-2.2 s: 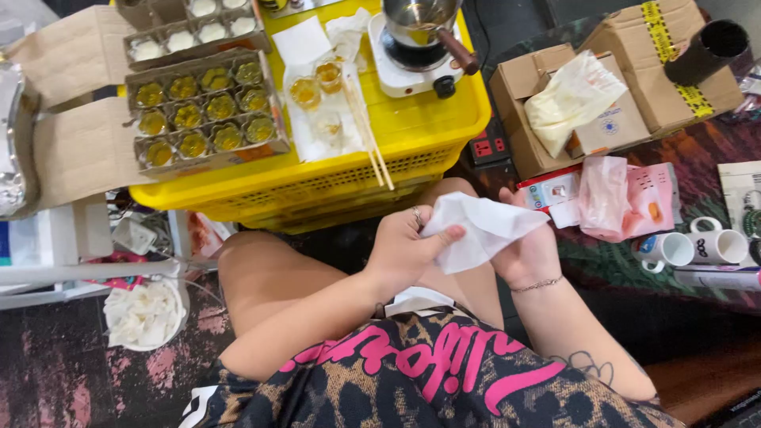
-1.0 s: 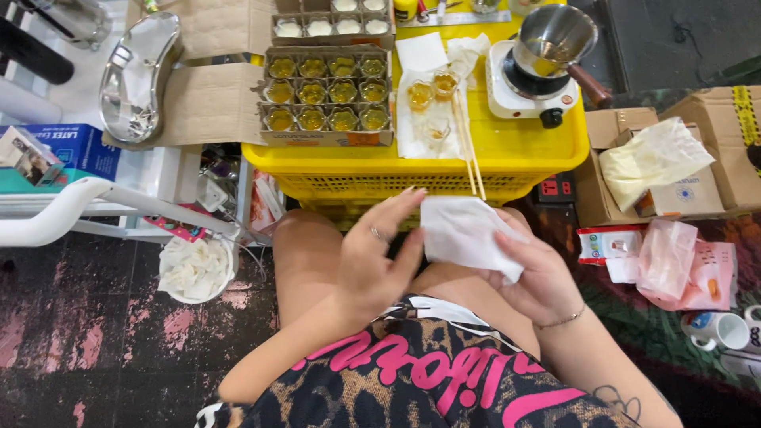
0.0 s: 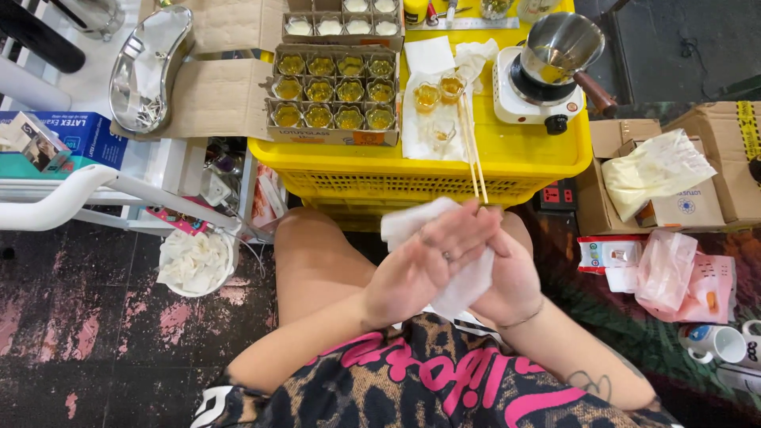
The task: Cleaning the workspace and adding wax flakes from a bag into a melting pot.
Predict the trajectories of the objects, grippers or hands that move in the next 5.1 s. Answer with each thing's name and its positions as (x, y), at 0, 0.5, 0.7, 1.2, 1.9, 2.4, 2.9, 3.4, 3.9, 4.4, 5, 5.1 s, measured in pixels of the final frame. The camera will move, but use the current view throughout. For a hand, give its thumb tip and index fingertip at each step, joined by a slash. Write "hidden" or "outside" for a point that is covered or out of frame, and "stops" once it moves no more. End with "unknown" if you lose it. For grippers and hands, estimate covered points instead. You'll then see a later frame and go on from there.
white wet wipe: (458, 276) (489, 242) (484, 226) (447, 256) (470, 240) (466, 274) (461, 277) (473, 228) (446, 220) (449, 199) (488, 195) (480, 213)
left hand: (413, 238)/(475, 205) (449, 257)/(480, 234) (465, 265)/(467, 210) (452, 264)/(395, 187) (457, 280)/(475, 239) (439, 292)/(447, 290) (434, 291)/(426, 285) (386, 247)/(426, 199) (472, 262)/(480, 206) (408, 190)/(458, 184) (474, 277)/(493, 266) (472, 271)/(498, 261)
right hand: (485, 210)/(435, 216) (522, 207)/(518, 229) (528, 203)/(495, 186) (472, 218)/(470, 242) (493, 213)/(445, 213) (482, 239)/(447, 253) (494, 258)/(476, 262) (525, 211)/(483, 199) (510, 214)/(477, 212) (415, 274)/(405, 223) (466, 242)/(479, 194) (487, 253)/(472, 190)

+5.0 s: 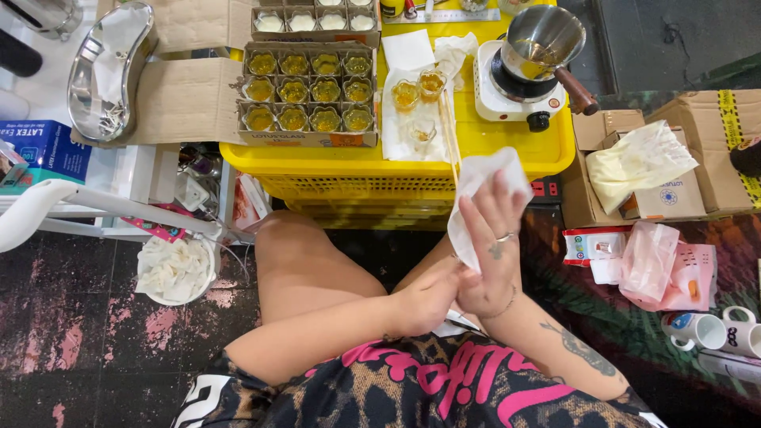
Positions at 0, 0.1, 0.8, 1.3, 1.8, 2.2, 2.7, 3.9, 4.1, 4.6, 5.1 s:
white wet wipe: (476, 196) (467, 216) (421, 210) (472, 268) (453, 282) (429, 304) (447, 263) (456, 235) (477, 213) (444, 251) (470, 272)
left hand: (464, 278)/(483, 265) (461, 274)/(487, 262) (422, 242)/(428, 214) (428, 256)/(427, 258) (439, 258)/(437, 265) (437, 259)/(423, 262) (408, 248)/(417, 228) (423, 231)/(454, 199) (451, 267)/(472, 260) (459, 270)/(458, 253) (448, 275)/(468, 243)
right hand: (454, 251)/(466, 199) (475, 264)/(459, 196) (421, 309)/(405, 286) (490, 242)/(473, 232) (476, 235)/(455, 256) (444, 294)/(406, 287) (484, 237)/(461, 232) (425, 314)/(424, 263) (430, 294)/(437, 229) (492, 261)/(459, 268) (496, 232)/(477, 257)

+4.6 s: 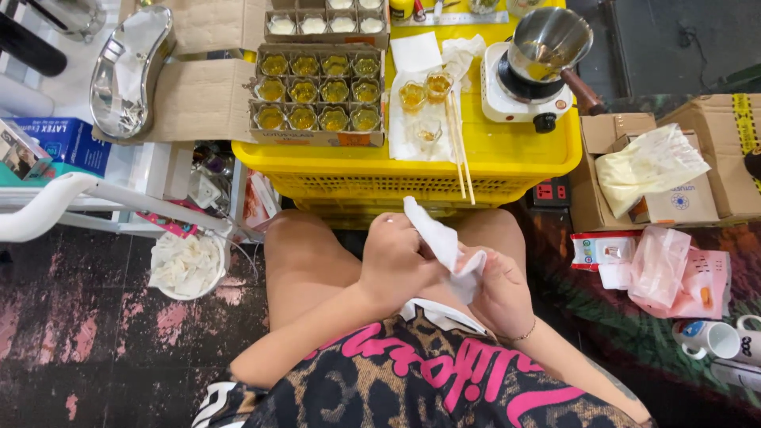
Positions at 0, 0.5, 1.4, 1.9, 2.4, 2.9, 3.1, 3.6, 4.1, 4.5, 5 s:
white wet wipe: (445, 247) (471, 268) (493, 258) (497, 246) (397, 287) (382, 237) (387, 233) (445, 206) (512, 162) (500, 150) (500, 150)
pair of wooden chopsticks: (459, 144) (459, 144) (459, 144) (459, 144) (459, 144) (457, 141) (459, 145) (542, 169) (583, 195) (499, 161) (456, 147)
left hand: (459, 265)/(459, 249) (449, 270)/(468, 239) (466, 268)/(474, 242) (483, 286)/(484, 243) (383, 259)/(400, 268) (396, 243)/(389, 234) (397, 240)/(394, 231) (438, 221)/(444, 211) (502, 179)/(514, 169) (486, 207)/(487, 198) (427, 266)/(439, 260)
right hand: (493, 257)/(460, 264) (497, 229)/(478, 254) (511, 240)/(511, 228) (504, 237)/(487, 248) (502, 202)/(481, 188) (472, 184)/(434, 173) (457, 193)/(442, 178) (552, 231)/(556, 213) (643, 246)/(626, 227) (498, 182)/(496, 169) (445, 181)/(442, 162)

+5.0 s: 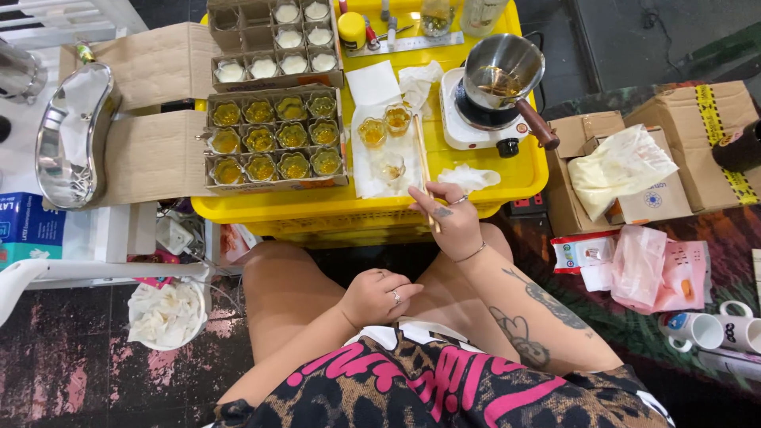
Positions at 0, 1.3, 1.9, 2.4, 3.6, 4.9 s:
pair of wooden chopsticks: (424, 170) (414, 173) (366, 178) stops
plastic bag of wax flakes: (620, 168) (620, 168) (620, 168) (592, 172) (468, 182) (387, 197)
left hand: (408, 295)/(419, 289) (414, 296)/(425, 291) (437, 300)/(448, 293) (464, 289)/(469, 284) (348, 202)/(413, 171) (274, 201)/(348, 162)
right hand: (418, 206)/(411, 190) (400, 222)/(402, 200) (522, 209)/(530, 198) (584, 186)/(595, 191) (498, 222)/(505, 198) (356, 272)/(371, 238)

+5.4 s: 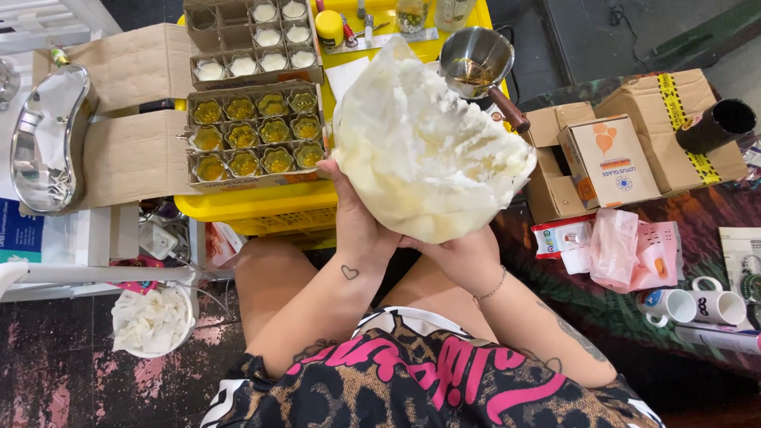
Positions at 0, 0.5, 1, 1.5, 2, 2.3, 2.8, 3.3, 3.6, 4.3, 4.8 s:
plastic bag of wax flakes: (422, 149) (426, 163) (439, 153) (407, 147) (409, 138) (404, 138) (412, 158) (414, 148) (401, 117) (427, 78) (434, 42)
left hand: (319, 168)/(385, 131) (324, 170)/(389, 134) (360, 194)/(399, 152) (332, 179)/(384, 149) (334, 180)/(378, 155) (335, 178)/(369, 149) (300, 184)/(339, 137) (319, 180)/(348, 135) (382, 190)/(378, 173) (398, 134)/(390, 123) (401, 96)/(393, 80)
right hand: (403, 242)/(406, 217) (434, 232)/(425, 223) (401, 234)/(392, 211) (389, 218)/(378, 196) (388, 214)/(387, 201) (384, 210)/(381, 191) (415, 201)/(413, 180) (405, 197)/(402, 170) (393, 195)/(389, 177) (406, 146)/(418, 128) (419, 104)/(418, 85)

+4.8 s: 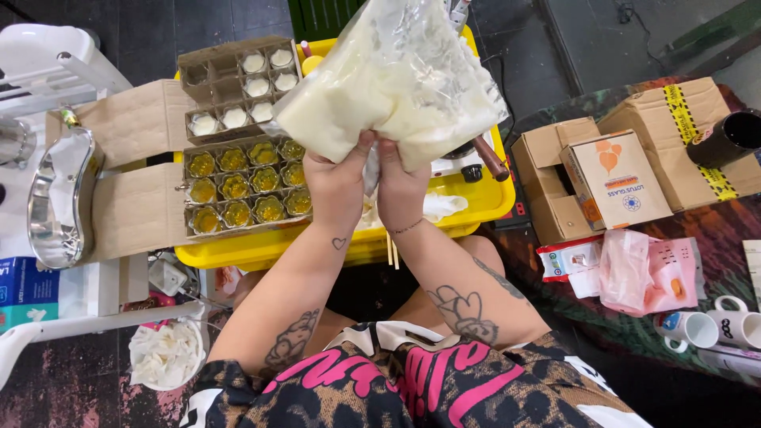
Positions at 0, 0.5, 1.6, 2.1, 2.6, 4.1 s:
plastic bag of wax flakes: (390, 86) (391, 78) (404, 67) (407, 67) stops
left hand: (368, 135)/(359, 120) (368, 124)/(360, 105) (383, 96)/(373, 72) (384, 94)/(377, 69) (382, 89)/(376, 69) (389, 80)/(389, 55)
right hand: (387, 140)/(387, 121) (401, 121)/(392, 99) (427, 99)/(403, 81) (430, 99)/(411, 82) (440, 101)/(418, 83) (442, 105)/(414, 83)

